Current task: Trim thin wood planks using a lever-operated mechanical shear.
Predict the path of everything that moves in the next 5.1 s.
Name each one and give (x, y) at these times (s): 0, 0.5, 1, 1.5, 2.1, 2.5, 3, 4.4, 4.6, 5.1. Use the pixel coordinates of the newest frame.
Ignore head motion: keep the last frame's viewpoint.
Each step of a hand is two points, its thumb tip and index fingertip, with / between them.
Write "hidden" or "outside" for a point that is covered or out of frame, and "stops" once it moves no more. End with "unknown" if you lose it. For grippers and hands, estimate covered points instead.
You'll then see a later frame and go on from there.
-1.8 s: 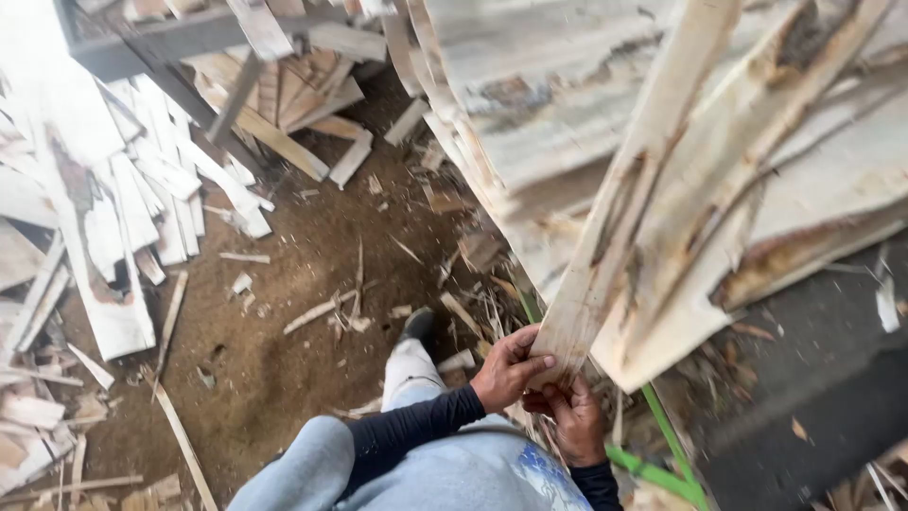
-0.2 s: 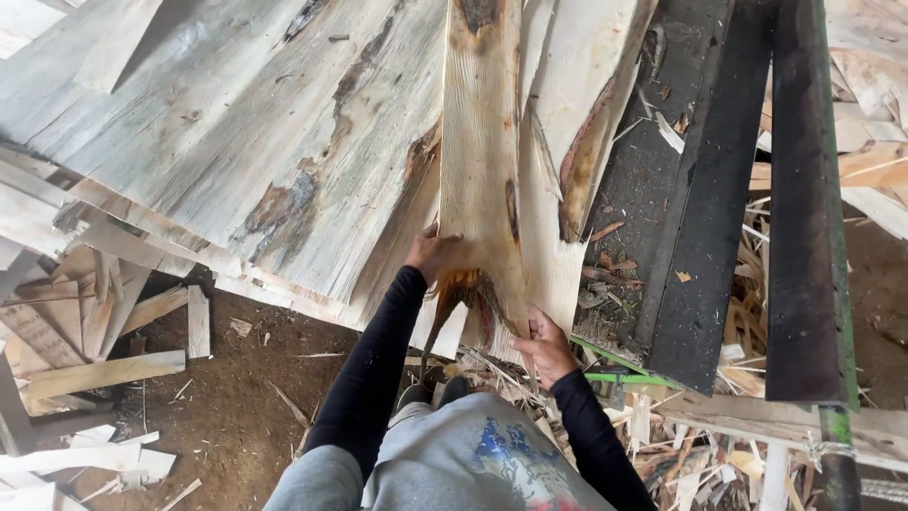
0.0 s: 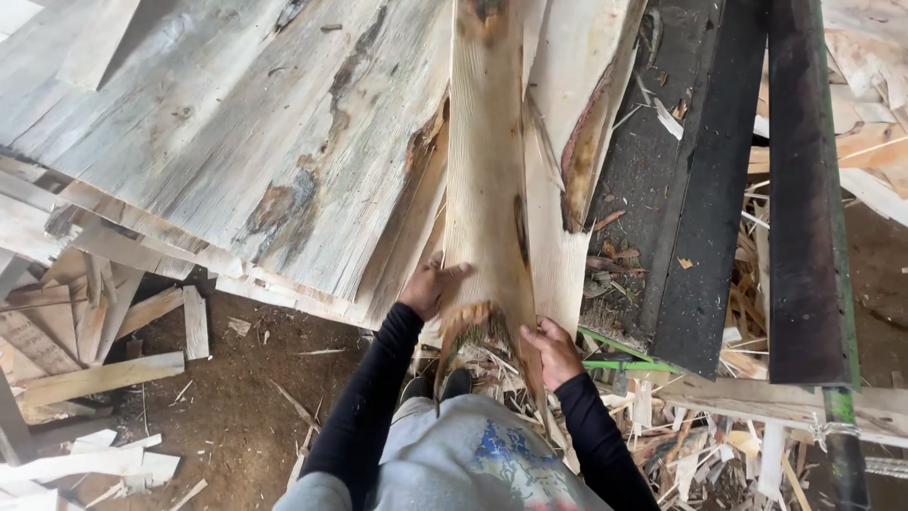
wide thin wood plank with dark knot: (487, 163) (604, 169) (693, 258) (718, 243) (578, 332) (591, 300) (587, 289) (586, 298) (579, 303) (614, 332)
strip of dark bark: hidden hidden hidden hidden hidden (703, 185) (684, 164) (740, 228) (822, 211) outside
left hand: (452, 262)/(459, 259) (532, 274)/(532, 255) (582, 344)/(582, 315) (615, 328)/(611, 294) (504, 389)/(477, 356) (581, 379)/(567, 323) (564, 378)/(570, 327) (553, 377)/(559, 326) (551, 385)/(551, 332) (529, 403)/(548, 361)
right hand: (524, 330)/(522, 317) (583, 360)/(592, 344) (642, 419)/(644, 406) (630, 407)/(632, 380) (610, 336)/(597, 326) (610, 301)/(634, 283) (600, 215)/(630, 185) (676, 271)/(697, 261) (772, 230)/(780, 215) outside

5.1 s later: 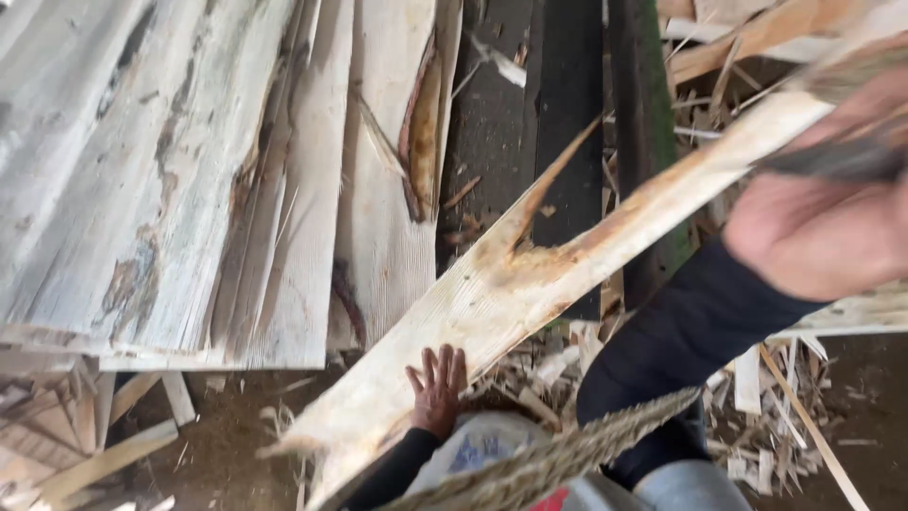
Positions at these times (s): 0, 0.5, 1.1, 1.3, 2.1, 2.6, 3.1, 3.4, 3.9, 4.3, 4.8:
wide thin wood plank with dark knot: (475, 312) (477, 336) (310, 258) (338, 265) (541, 145) (519, 195) (533, 204) (541, 201) (540, 196) (429, 176) (335, 183)
green shear lever with blade: (647, 149) (647, 149) (647, 149) (647, 149) (647, 149) (647, 149) (647, 149) (647, 149) (647, 149) (647, 149) (651, 186)
strip of dark bark: (851, 121) (641, 142) hidden hidden hidden hidden hidden hidden hidden hidden hidden
left hand: (451, 397)/(452, 352) (380, 493)/(369, 456) (334, 485)/(332, 480) (257, 443)/(286, 409) (486, 190)/(496, 181) (491, 255)/(486, 269) (479, 324)/(487, 323) (487, 318)/(498, 321) (492, 320)/(491, 308) (342, 303)/(356, 288) (369, 272)/(378, 265)
right hand: outside (840, 55)/(839, 28) (591, 153)/(600, 126) (446, 319)/(442, 285) (566, 330)/(552, 349) (557, 361)/(551, 369) (575, 360)/(573, 351) (582, 359)/(582, 355) (550, 366)/(559, 348) (555, 361)/(550, 359) (673, 371)/(660, 350)

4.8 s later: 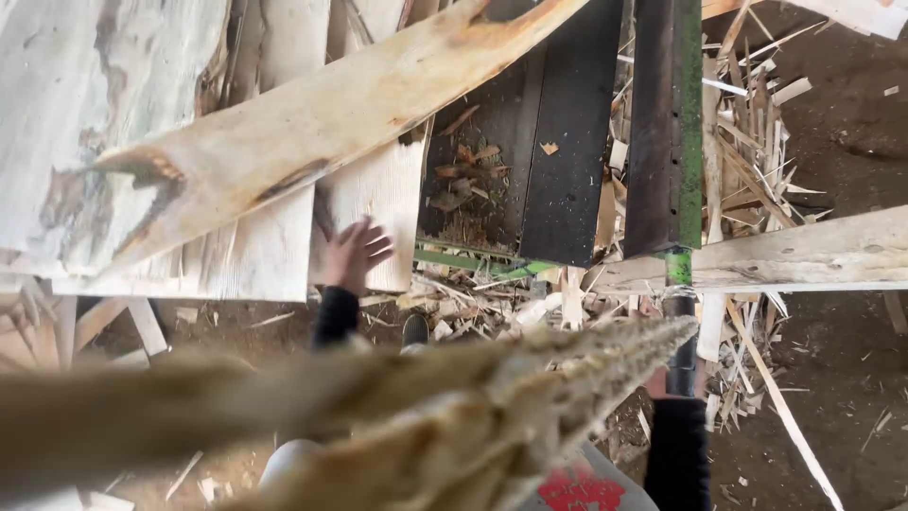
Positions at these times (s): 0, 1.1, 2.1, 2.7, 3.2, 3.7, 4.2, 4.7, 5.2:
wide thin wood plank with dark knot: (319, 125) (262, 144) (414, 125) (423, 117) (429, 109) (401, 129) (481, 155) (506, 149) (479, 132)
green shear lever with blade: (667, 142) (676, 157) (657, 179) (632, 170) (710, 159) (659, 188) (671, 191) (683, 167) (679, 167)
left hand: (358, 225)/(366, 219) (208, 216)/(201, 213) (394, 153)/(391, 152) (395, 149)/(397, 151) (397, 144)/(399, 145) (385, 157)/(387, 158) (404, 137)/(401, 123) (515, 262)/(498, 248) (512, 236)/(494, 229)
right hand: (667, 336)/(654, 315) (670, 340)/(671, 315) (641, 328)/(646, 313) (614, 321)/(633, 306) (675, 322)/(685, 308) (641, 339)/(656, 319) (654, 328)/(659, 317) (657, 322)/(663, 310) (654, 329)/(661, 320)

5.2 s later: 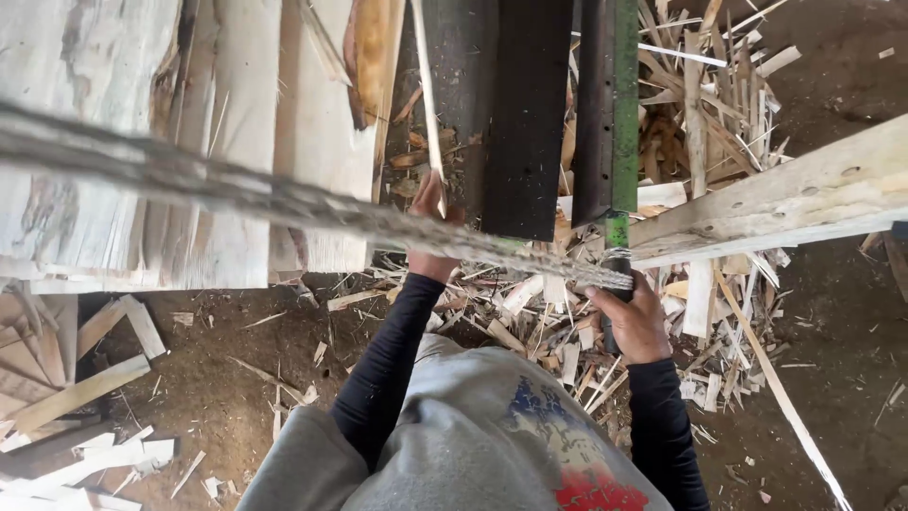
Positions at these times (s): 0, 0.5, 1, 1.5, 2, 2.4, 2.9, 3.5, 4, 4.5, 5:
wide thin wood plank with dark knot: (428, 99) (487, 132) (519, 135) (534, 125) (529, 115) (527, 112) (528, 120) (500, 166) (493, 176) (392, 158) (425, 139)
green shear lever with blade: (607, 121) (615, 147) (608, 136) (586, 133) (576, 125) (585, 116) (604, 122) (605, 139) stops
left hand: (466, 204)/(450, 199) (466, 243)/(442, 235) (489, 201)/(476, 183) (495, 168)/(489, 153) (490, 166)/(482, 153) (496, 161)/(487, 149) (494, 171)/(484, 161) (463, 244)/(454, 245) (457, 270)/(440, 253) (385, 239)/(381, 234) (403, 230)/(395, 234)
right hand: (591, 288)/(602, 281) (595, 292)/(606, 278) (600, 304)/(612, 277) (583, 299)/(595, 280) (559, 290)/(575, 278) (575, 294)/(588, 277) (586, 307)/(600, 289) (557, 290)/(551, 281) (537, 279)/(534, 278) (584, 342)/(596, 337) (520, 322)/(514, 325)

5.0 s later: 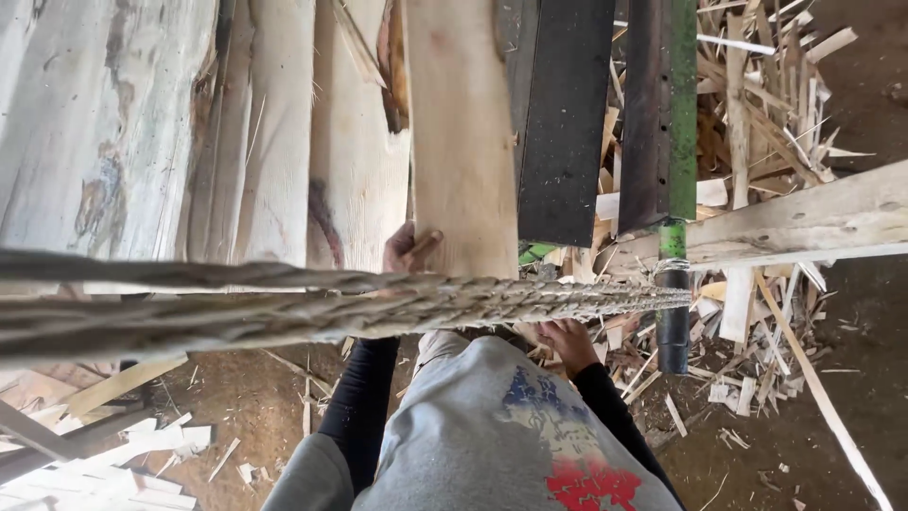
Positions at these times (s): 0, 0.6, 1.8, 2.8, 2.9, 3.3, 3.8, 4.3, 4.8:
wide thin wood plank with dark knot: (463, 142) (530, 124) (450, 174) (435, 78) (516, 74) (431, 90) (413, 67) (499, 133) (545, 158)
green shear lever with blade: (660, 128) (660, 128) (660, 128) (676, 95) (701, 90) (615, 122) (669, 108) (671, 125) (671, 125)
left hand: (440, 236)/(432, 240) (443, 249)/(442, 236) (384, 220)/(391, 211) (353, 88)/(349, 81) (351, 91)/(347, 83) (361, 112)/(358, 104) (332, 51)/(332, 43) (451, 72)/(445, 70) (508, 225)/(504, 227)
right hand: (554, 325)/(548, 328) (535, 292)/(532, 291) (455, 224)/(446, 231) (668, 294)/(679, 274) (694, 284)/(704, 264) (595, 300)/(623, 289) (699, 289)/(661, 276) (570, 313)/(566, 313) (585, 295)/(583, 287)

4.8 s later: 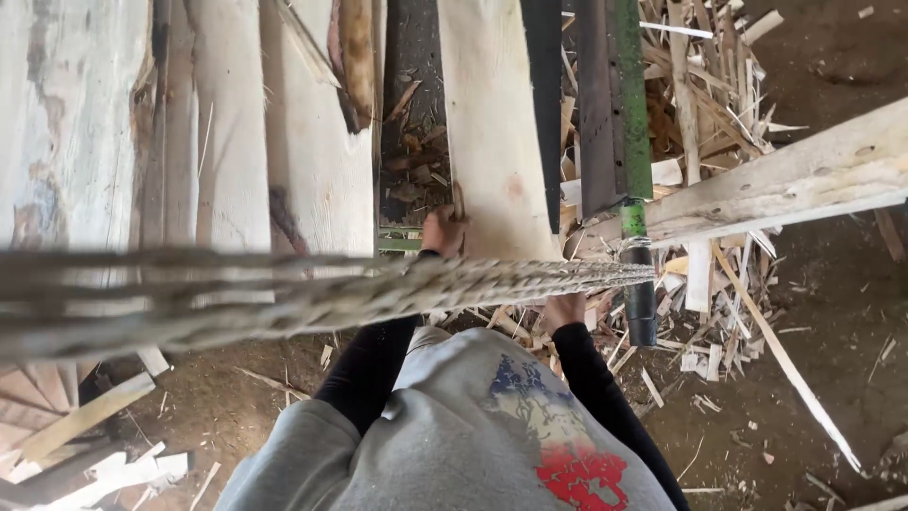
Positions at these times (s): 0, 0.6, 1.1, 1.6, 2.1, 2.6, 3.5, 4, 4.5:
wide thin wood plank with dark knot: (499, 149) (509, 136) (510, 127) (515, 123) (525, 118) (527, 121) (518, 118) (511, 115) (508, 128)
green shear lever with blade: (613, 116) (613, 116) (613, 116) (613, 116) (597, 127) (597, 131) (574, 138) stops
left hand: (469, 218)/(466, 220) (468, 222)/(458, 213) (475, 224)/(457, 191) (492, 200)/(470, 160) (494, 160)/(479, 114) (489, 154)/(479, 109) (492, 148)/(481, 108) (492, 153)/(479, 123) (498, 163)/(493, 164)
right hand: (550, 281)/(547, 273) (552, 269)/(550, 267) (572, 267)/(561, 258) (620, 273)/(605, 262) (593, 309)/(613, 271) (595, 301)/(612, 276) (575, 306)/(589, 279) (567, 299)/(589, 281) (574, 304)/(598, 281)

